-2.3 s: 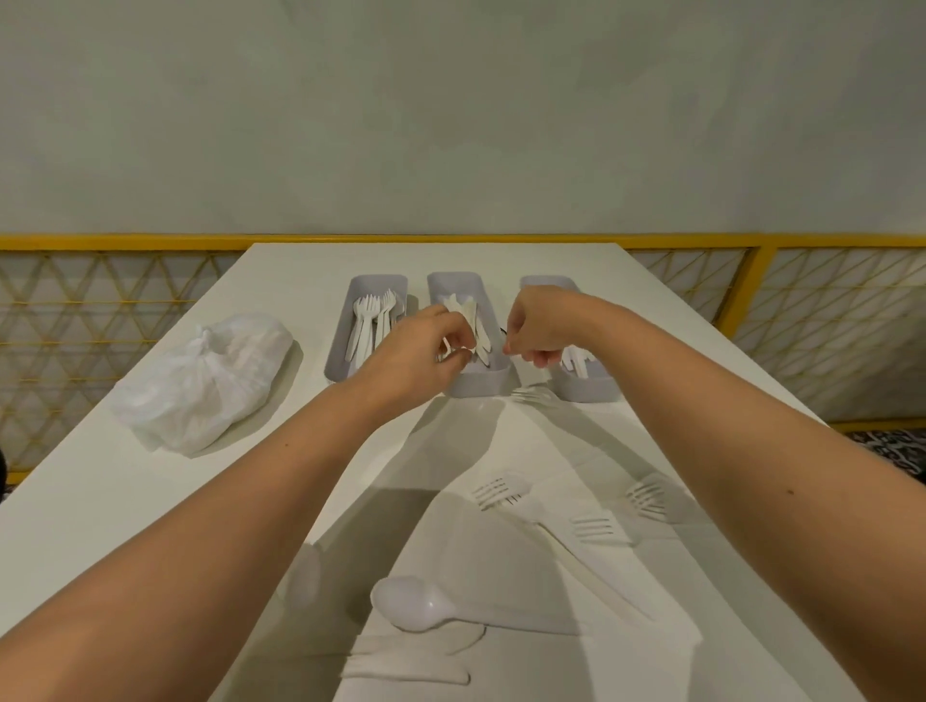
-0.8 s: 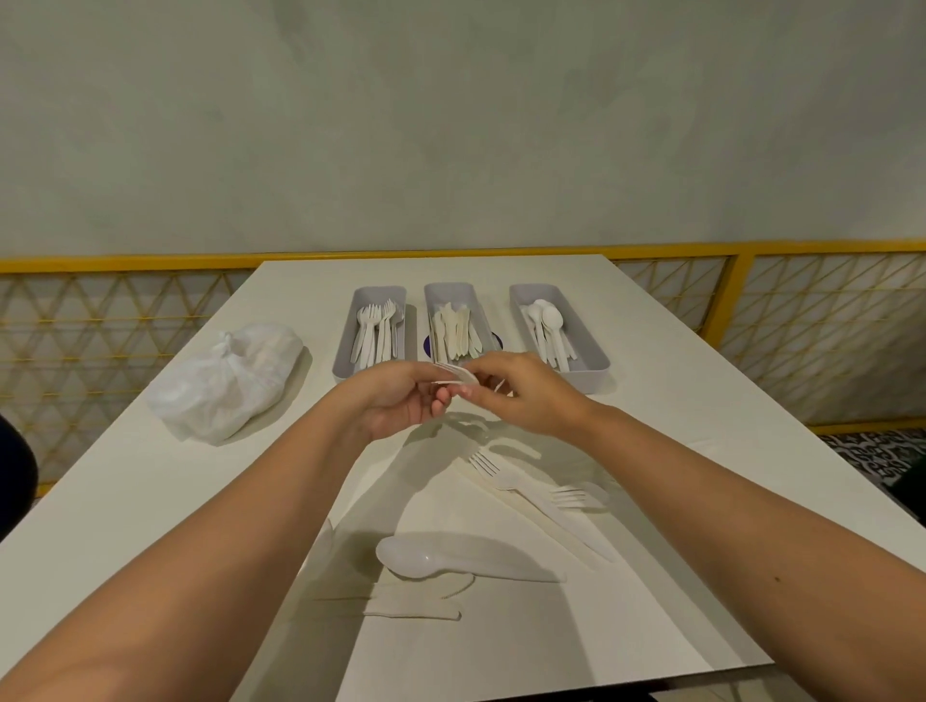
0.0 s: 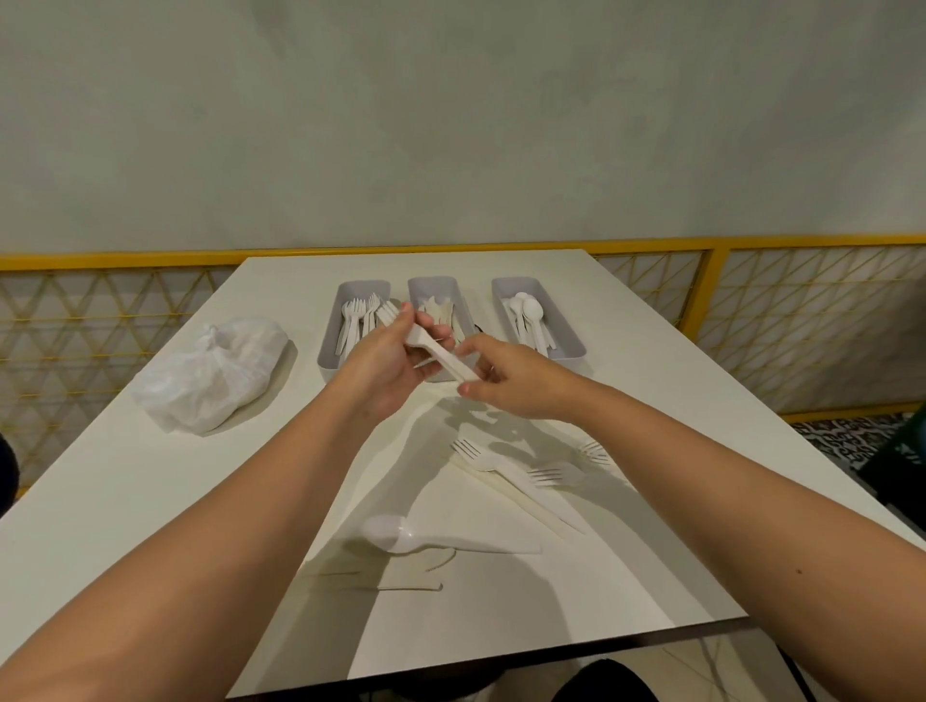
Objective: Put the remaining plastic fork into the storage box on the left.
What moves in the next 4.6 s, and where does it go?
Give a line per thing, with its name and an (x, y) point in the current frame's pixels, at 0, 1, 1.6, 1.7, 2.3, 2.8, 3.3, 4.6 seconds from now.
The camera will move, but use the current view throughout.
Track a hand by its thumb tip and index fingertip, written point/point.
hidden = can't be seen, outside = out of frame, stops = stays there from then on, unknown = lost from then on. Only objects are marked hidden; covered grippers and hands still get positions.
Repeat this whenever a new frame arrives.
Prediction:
white plastic fork: (430, 344) (474, 408) (489, 401) (491, 401) (483, 397) (466, 387) (378, 326) (350, 329)
white plastic fork: (519, 482) (511, 402) (505, 400) (506, 400) (495, 398) (474, 378) (377, 326) (346, 326)
white plastic fork: (606, 459) (606, 459) (641, 461) (639, 459) (551, 352) (486, 374) (380, 327) (347, 326)
left hand: (410, 303)/(433, 324) (478, 329)/(491, 343) (490, 334)/(499, 342) (491, 335)/(500, 342) (484, 329)/(495, 343) (470, 307)/(498, 318) (363, 281)/(379, 293) (328, 341)/(332, 328)
right hand: (453, 384)/(449, 360) (474, 376)/(474, 363) (621, 457)/(588, 434) (617, 456)/(590, 435) (553, 342)/(552, 347) (469, 319)/(462, 317) (376, 331)/(369, 332) (354, 322)/(358, 310)

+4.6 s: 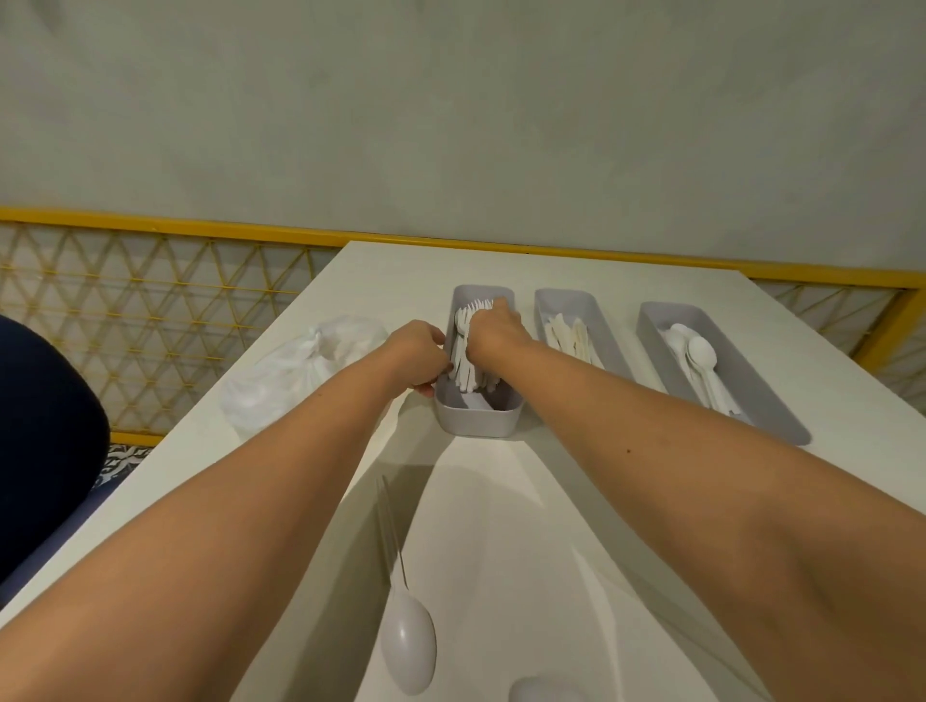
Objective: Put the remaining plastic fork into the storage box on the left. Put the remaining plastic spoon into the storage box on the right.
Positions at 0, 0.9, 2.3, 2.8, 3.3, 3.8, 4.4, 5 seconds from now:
white plastic spoon: (557, 693) (557, 693) (575, 486) (602, 451) (653, 368) (736, 348) (699, 366) hidden
white plastic spoon: (401, 591) (411, 646) (546, 517) (644, 498) (698, 390) (767, 353) (721, 368) hidden
left hand: (446, 363)/(448, 343) (377, 613)/(456, 600) (540, 444)/(565, 441) (613, 413)/(639, 393) (649, 360)/(658, 343) (721, 409)/(720, 376) (716, 420)/(713, 401) (677, 482)/(684, 488)
right hand: (476, 342)/(479, 325) (534, 674)/(483, 603) (584, 419)/(587, 430) (623, 379)/(637, 394) (699, 403)/(672, 388) (752, 373)/(738, 376) (700, 361)/(710, 352) (733, 479)/(718, 483)

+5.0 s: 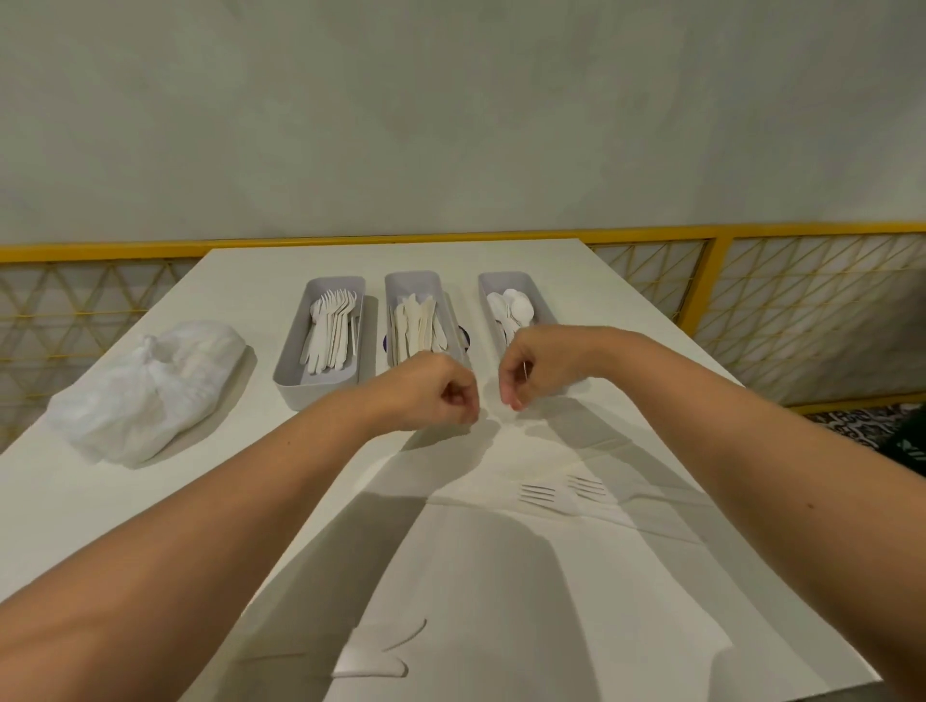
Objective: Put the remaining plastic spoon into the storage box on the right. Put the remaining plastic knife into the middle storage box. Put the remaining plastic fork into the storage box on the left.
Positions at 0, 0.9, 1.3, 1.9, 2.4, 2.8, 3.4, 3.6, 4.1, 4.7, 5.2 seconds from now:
white plastic fork: (596, 514) (596, 514) (596, 514) (596, 514) (596, 514) (596, 514) (596, 514) (596, 514) (596, 514) (596, 514) (470, 462)
cream plastic knife: (492, 501) (458, 484) (406, 428) (402, 374) (402, 323) (423, 346) (465, 343) (443, 330) (419, 332) hidden hidden
cream plastic knife: (547, 466) (522, 464) (482, 414) (474, 411) (440, 390) (428, 354) (464, 345) (441, 331) (417, 331) hidden hidden
left hand: (469, 412)/(478, 416) (398, 486)/(405, 471) (372, 403)/(393, 413) (378, 314)/(399, 324) (319, 307)/(345, 303) (400, 373)/(404, 359) (401, 370)/(414, 359) (397, 368)/(414, 360) (397, 365)/(419, 360) (458, 407)/(453, 399) (460, 464)/(471, 441)
right hand: (513, 402)/(504, 408) (511, 458)/(510, 451) (483, 409)/(491, 412) (445, 373)/(443, 383) (449, 348)/(446, 355) (443, 318)/(432, 316) (443, 312)/(433, 322) (434, 321)/(425, 322) (427, 318)/(424, 322) (479, 402)/(464, 409) (499, 448)/(493, 443)

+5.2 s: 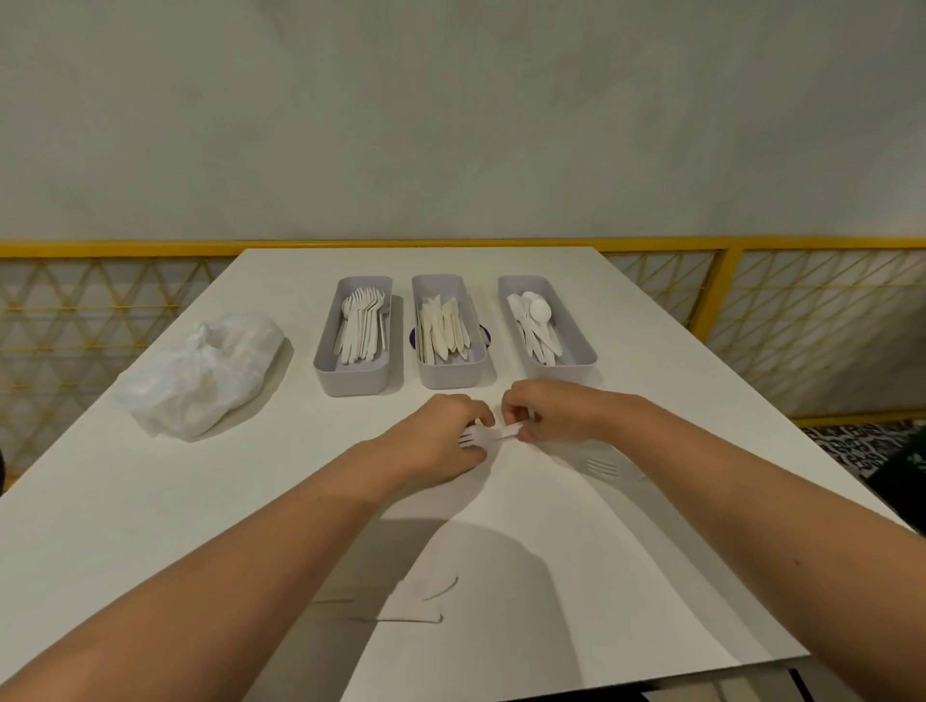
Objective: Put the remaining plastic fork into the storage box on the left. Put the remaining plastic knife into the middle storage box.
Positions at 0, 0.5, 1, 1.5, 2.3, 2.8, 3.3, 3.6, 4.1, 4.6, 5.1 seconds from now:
white plastic fork: (503, 433) (515, 391) (497, 402) (485, 429) (357, 344) (359, 309) (341, 322) (342, 330) hidden hidden hidden
white plastic fork: (631, 476) (631, 476) (655, 478) (569, 450) (369, 346) (368, 311) (351, 324) (352, 331) hidden hidden hidden
pair of cream plastic knives: (373, 605) (373, 605) (373, 605) (373, 605) (373, 605) (373, 605) (373, 605) (373, 605) (373, 605) (333, 578) (375, 494)
left hand: (485, 446)/(495, 426) (506, 352)/(507, 365) (484, 362)/(491, 365) (462, 370)/(482, 379) (331, 308)/(357, 316) (322, 340)/(324, 327) (311, 357)/(325, 337) (326, 342)/(316, 321) (328, 446)/(335, 449) (350, 518)/(338, 521) (365, 504)/(350, 510)
right hand: (520, 434)/(515, 429) (515, 403)/(524, 399) (642, 493)/(627, 462) (533, 437)/(532, 418) (378, 348)/(362, 349) (375, 310)/(374, 297) (340, 339)/(337, 334) (347, 323)/(336, 316) (359, 454)/(354, 463) (378, 572)/(377, 549) (398, 508)/(391, 493)

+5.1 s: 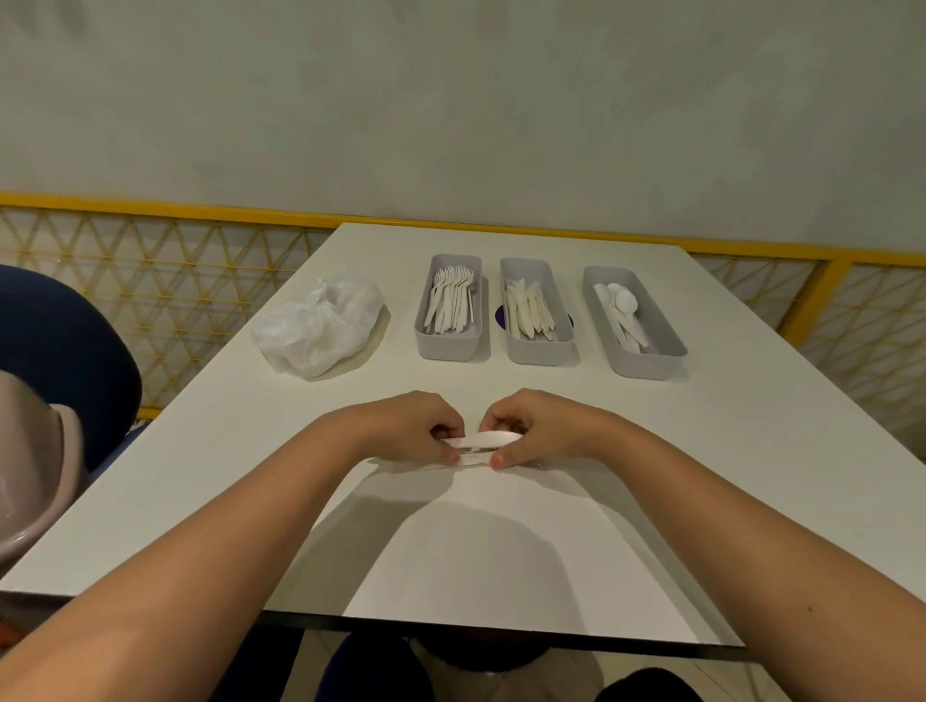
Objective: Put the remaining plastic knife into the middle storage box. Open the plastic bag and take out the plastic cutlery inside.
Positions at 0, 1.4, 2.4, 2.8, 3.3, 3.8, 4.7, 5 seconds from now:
pair of cream plastic knives: (466, 447) (520, 296) (523, 313) hidden hidden hidden hidden hidden
white plastic bag of cutlery: (317, 327) (317, 327) (317, 327) (319, 320) (321, 363) (396, 437) (493, 432) (494, 435)
left hand: (461, 452)/(449, 455) (511, 299)/(525, 311) (512, 326)/(516, 301) (369, 309)/(336, 269) (323, 344)/(329, 338) (409, 424)/(427, 380) (482, 337)/(508, 313) (513, 381)/(503, 380)
right hand: (491, 461)/(483, 448) (526, 328)/(518, 334) (522, 315)/(529, 297) (429, 302)/(427, 259) (389, 328)/(378, 293) (431, 416)/(425, 396) (517, 388)/(513, 386) (521, 377)/(524, 384)

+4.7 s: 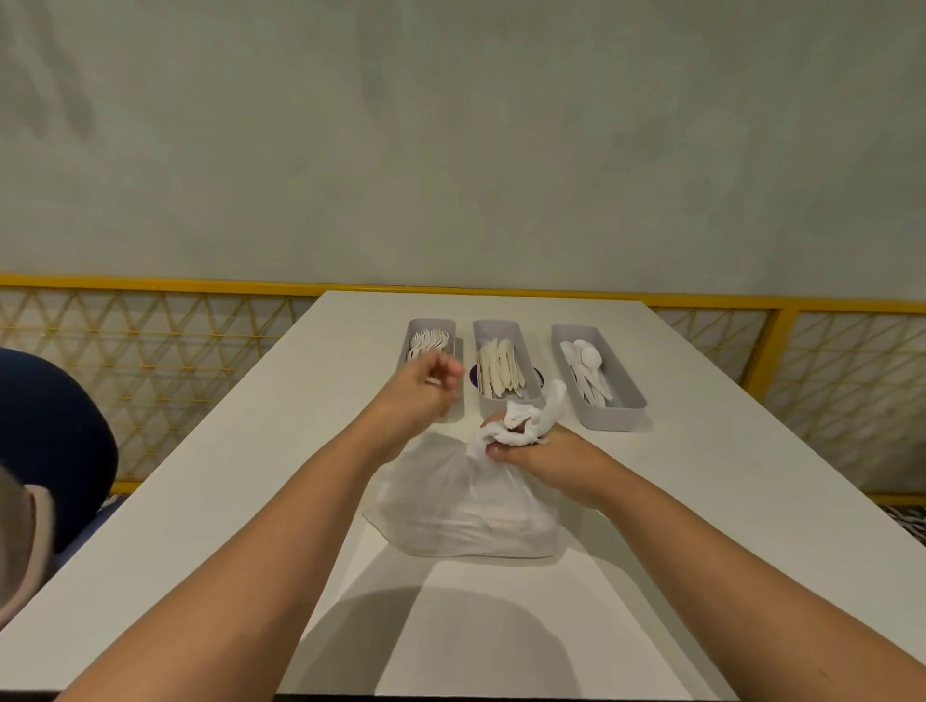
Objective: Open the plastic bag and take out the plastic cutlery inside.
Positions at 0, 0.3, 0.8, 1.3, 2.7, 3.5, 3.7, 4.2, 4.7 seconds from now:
white plastic bag of cutlery: (463, 492) (463, 495) (471, 475) (478, 450) (480, 465) (480, 471) (479, 473) (481, 490) (481, 488)
left hand: (448, 400)/(471, 378) (479, 441)/(469, 441) (482, 406)/(495, 397) (474, 353)/(471, 344) (383, 387)/(406, 374) (454, 429)/(429, 418) (413, 410)/(409, 406) (377, 416)/(390, 418) (438, 424)/(417, 420)
right hand: (483, 447)/(479, 446) (487, 437)/(489, 444) (502, 403)/(501, 416) (506, 360)/(496, 355) (589, 357)/(560, 342) (568, 388)/(555, 358) (589, 384)/(572, 357) (599, 441)/(578, 412) (512, 405)/(492, 408)

